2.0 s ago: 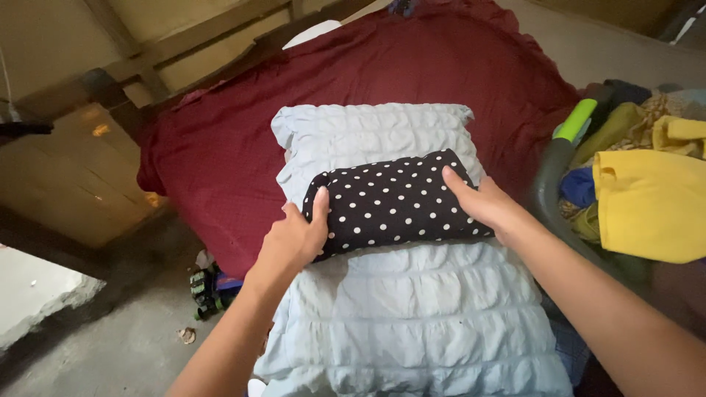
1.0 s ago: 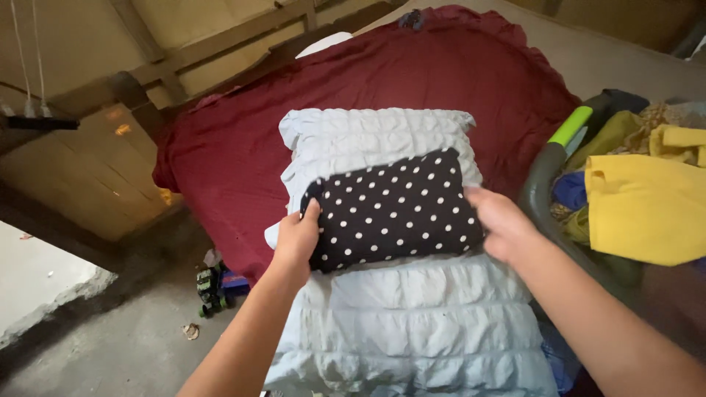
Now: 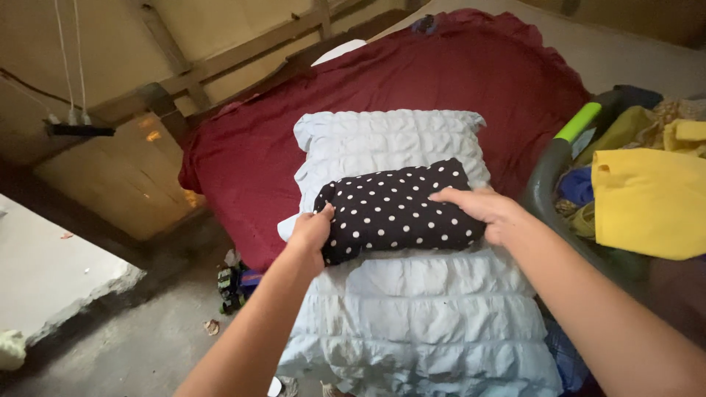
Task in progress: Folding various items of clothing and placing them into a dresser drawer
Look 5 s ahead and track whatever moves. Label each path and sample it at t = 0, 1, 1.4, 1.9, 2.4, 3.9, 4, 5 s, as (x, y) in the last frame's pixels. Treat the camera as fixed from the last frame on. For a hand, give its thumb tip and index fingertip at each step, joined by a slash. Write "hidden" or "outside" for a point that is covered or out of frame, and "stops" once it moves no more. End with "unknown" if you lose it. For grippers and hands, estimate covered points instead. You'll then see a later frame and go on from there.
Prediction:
black polka-dot garment: (397, 212) (381, 256) (290, 308) outside outside outside outside outside
left hand: (338, 201)/(327, 217) (288, 241)/(316, 242) (169, 311)/(224, 304) outside unknown
right hand: (425, 195)/(458, 200) (438, 200)/(422, 216) (344, 228)/(343, 241) (168, 287)/(180, 315) outside outside outside outside

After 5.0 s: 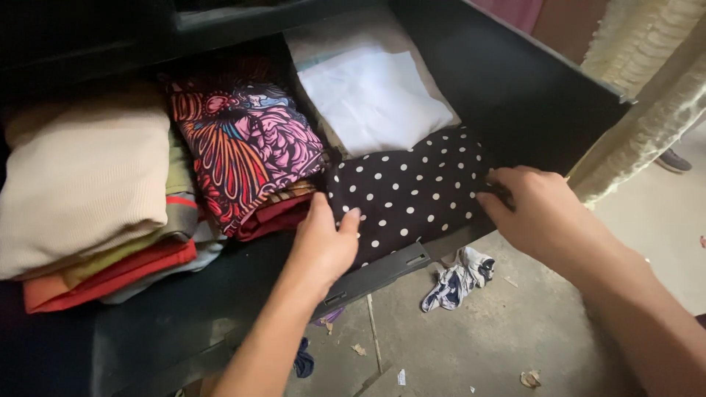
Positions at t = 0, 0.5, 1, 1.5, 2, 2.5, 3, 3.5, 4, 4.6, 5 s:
black polka-dot garment: (410, 195) (406, 197) (399, 197) (354, 184) (354, 184) (354, 184) hidden hidden hidden hidden hidden
left hand: (353, 212)/(331, 203) (341, 242)/(333, 255) (326, 227)/(321, 221) (336, 237)/(330, 186) (345, 270)/(346, 201) outside/(506, 338) outside unknown
right hand: (482, 198)/(488, 191) (485, 198)/(485, 186) (504, 202)/(498, 178) (452, 211)/(459, 185) (375, 242)/(400, 201) outside/(560, 392) unknown

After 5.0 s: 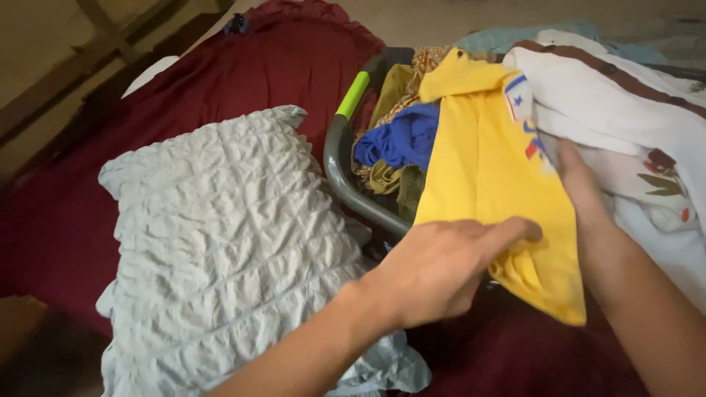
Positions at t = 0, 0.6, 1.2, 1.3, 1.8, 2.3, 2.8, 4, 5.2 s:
yellow printed T-shirt: (496, 176) (476, 211) (253, 206) (235, 215) (271, 257) (285, 244) (278, 239) (194, 254) (200, 224)
left hand: (477, 270)/(535, 240) (428, 354)/(488, 340) (230, 358)/(248, 352) (226, 360)/(243, 350) (173, 218)/(188, 219) (193, 156)/(197, 166) (206, 203)/(197, 197) (131, 361)/(117, 299) (101, 223)/(128, 219)
right hand: (528, 128)/(511, 133) (490, 94)/(475, 100) (246, 103)/(246, 100) (236, 139)/(238, 136) (227, 156)/(238, 124) (249, 133)/(260, 131) (267, 150)/(280, 156) (280, 285)/(239, 259) (225, 178)/(230, 187)

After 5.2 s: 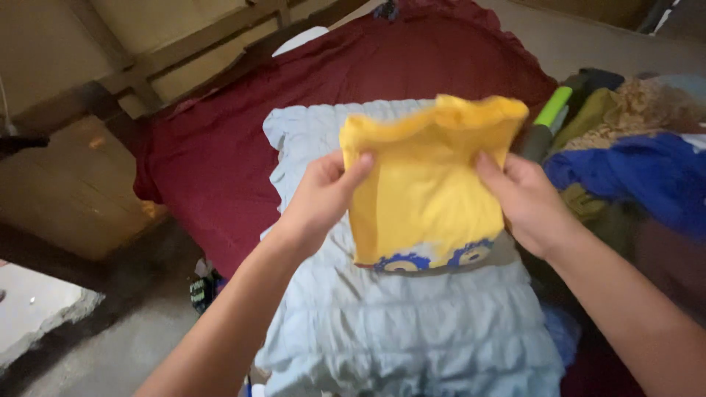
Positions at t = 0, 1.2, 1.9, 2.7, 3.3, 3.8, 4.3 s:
yellow printed T-shirt: (428, 187) (399, 199) (406, 169) (384, 215) (394, 257) (416, 312) (288, 374)
left hand: (377, 160)/(387, 164) (367, 175)/(348, 173) (334, 184)/(353, 189) (346, 198)/(353, 205) (362, 244)/(364, 244) (347, 265)/(381, 260) (171, 394)/(214, 331)
right hand: (476, 152)/(462, 161) (387, 153)/(403, 150) (395, 127)/(391, 130) (410, 192)/(422, 195) (424, 247)/(409, 245) (464, 297)/(421, 303) (332, 318)/(302, 289)

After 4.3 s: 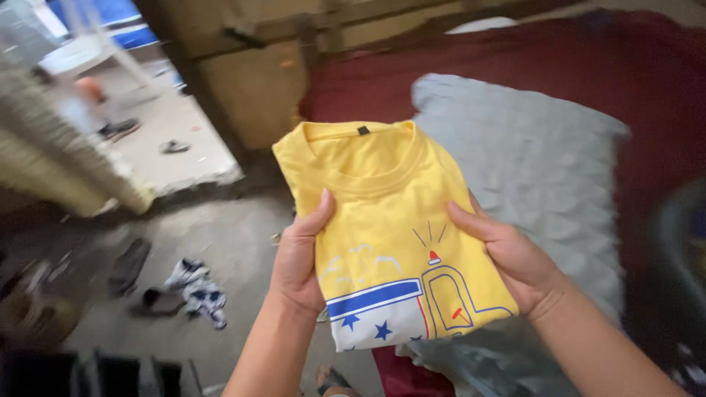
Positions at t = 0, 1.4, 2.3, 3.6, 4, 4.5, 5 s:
yellow printed T-shirt: (395, 237) outside outside outside outside outside outside
left hand: (332, 196)/(360, 183) outside outside outside outside outside outside
right hand: (448, 212)/(429, 188) outside outside outside outside outside outside

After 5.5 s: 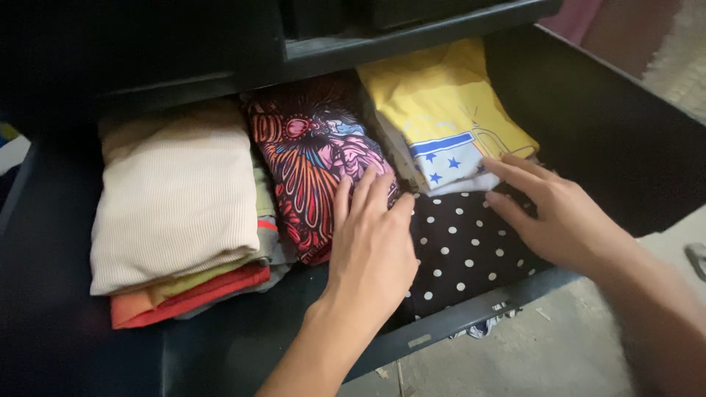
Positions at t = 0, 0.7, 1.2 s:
left hand: (399, 227)/(408, 192) (361, 254)/(369, 193) (379, 285)/(389, 215)
right hand: (491, 199)/(480, 161) (427, 245)/(442, 207) (399, 293)/(434, 243)

